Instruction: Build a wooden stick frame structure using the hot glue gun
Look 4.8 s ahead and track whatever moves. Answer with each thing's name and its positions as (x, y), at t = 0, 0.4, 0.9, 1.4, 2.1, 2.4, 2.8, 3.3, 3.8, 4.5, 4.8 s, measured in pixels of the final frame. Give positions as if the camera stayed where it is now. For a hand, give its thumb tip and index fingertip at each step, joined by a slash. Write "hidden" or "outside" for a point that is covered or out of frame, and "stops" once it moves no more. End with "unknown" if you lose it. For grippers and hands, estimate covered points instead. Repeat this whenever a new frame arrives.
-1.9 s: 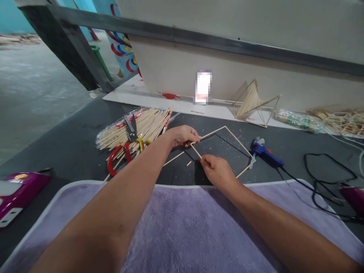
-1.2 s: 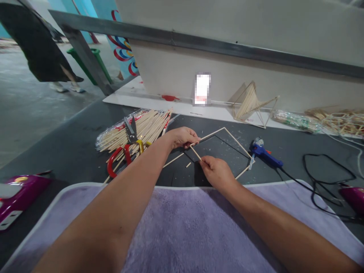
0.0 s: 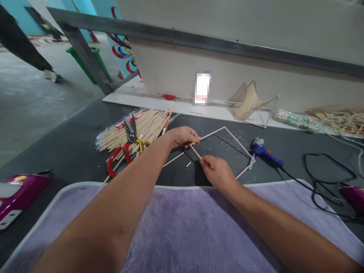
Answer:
square wooden stick frame: (221, 155) (221, 156) (222, 156) (222, 156) (221, 156) (222, 156) (223, 156) (228, 153) stops
left hand: (204, 140)/(197, 143) (203, 141)/(198, 143) (204, 141)/(198, 143) (203, 141)/(198, 143) (204, 141)/(198, 143) (203, 141)/(198, 143) (203, 137)/(198, 142) (192, 128)/(193, 134) (204, 145)/(201, 146) stops
right hand: (203, 162)/(202, 168) (203, 162)/(201, 167) (203, 162)/(202, 167) (203, 162)/(202, 167) (203, 162)/(201, 167) (203, 162)/(201, 167) (202, 162)/(201, 167) (202, 159)/(200, 161) (213, 154)/(208, 151) unknown

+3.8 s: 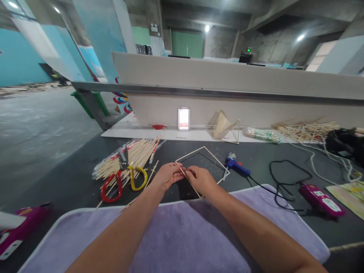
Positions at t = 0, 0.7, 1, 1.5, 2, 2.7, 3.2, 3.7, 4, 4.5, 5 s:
square wooden stick frame: (202, 170) (202, 170) (201, 170) (199, 168) (189, 170) (185, 175) (192, 171) (193, 168) (193, 169) stops
short wooden stick offcut: (173, 183) (173, 183) (173, 183) (173, 183) (173, 183) (173, 183) (173, 183) (173, 183) (173, 183) (190, 189) hidden
left hand: (184, 165)/(181, 167) (183, 166)/(182, 165) (182, 165)/(181, 165) (178, 161)/(179, 161) (164, 154)/(166, 152) (162, 156)/(164, 155) (174, 172)/(175, 162) (177, 176)/(175, 178) (176, 179)/(171, 179) (192, 191)/(189, 193) (155, 180)/(156, 182)

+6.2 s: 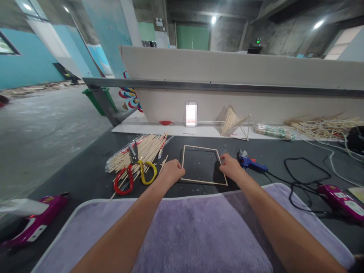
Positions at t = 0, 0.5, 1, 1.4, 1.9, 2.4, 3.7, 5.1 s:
square wooden stick frame: (202, 165) (197, 157) (196, 161) stops
left hand: (181, 171)/(181, 170) (180, 162)/(176, 150) (177, 166)/(176, 153) (171, 171)/(174, 165) (166, 170)/(167, 168) (178, 148)/(178, 146) (189, 158)/(189, 158) (212, 179)/(212, 181)
right hand: (224, 168)/(221, 159) (218, 166)/(215, 151) (219, 169)/(213, 158) (219, 170)/(214, 158) (219, 170)/(214, 159) (216, 152)/(215, 151) (242, 151)/(239, 143) (222, 179)/(221, 182)

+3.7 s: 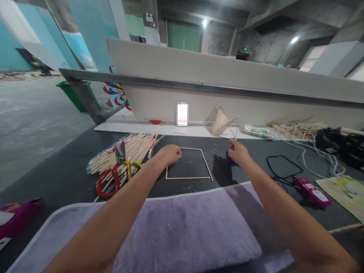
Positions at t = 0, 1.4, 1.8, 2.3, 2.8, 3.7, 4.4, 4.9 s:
blue hot glue gun: (233, 159) (233, 159) (233, 159) (233, 159) (233, 159) (239, 165) (231, 179) (231, 179)
left hand: (180, 157)/(179, 158) (202, 177)/(203, 180) (204, 178)/(205, 180) (201, 177)/(201, 180) (200, 176)/(200, 179) stops
right hand: (230, 150)/(227, 143) (212, 177)/(211, 180) (213, 175)/(211, 180) (225, 164)/(227, 171) (241, 241)/(236, 245) (235, 171)/(232, 170) (228, 180)/(228, 187) (228, 181)/(228, 189)

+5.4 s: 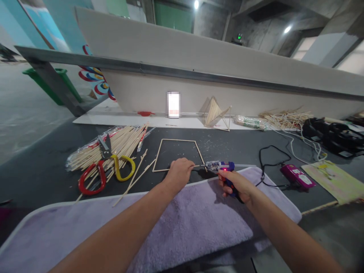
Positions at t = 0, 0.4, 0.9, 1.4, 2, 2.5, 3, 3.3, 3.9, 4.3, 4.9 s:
blue hot glue gun: (223, 168) (222, 169) (222, 170) (227, 167) (239, 159) stops
right hand: (220, 171)/(221, 179) (219, 171)/(221, 178) (219, 173)/(220, 179) (225, 167)/(223, 174) (241, 154)/(246, 164) (206, 167)/(205, 169) (203, 167)/(201, 166) (203, 169)/(201, 166) stops

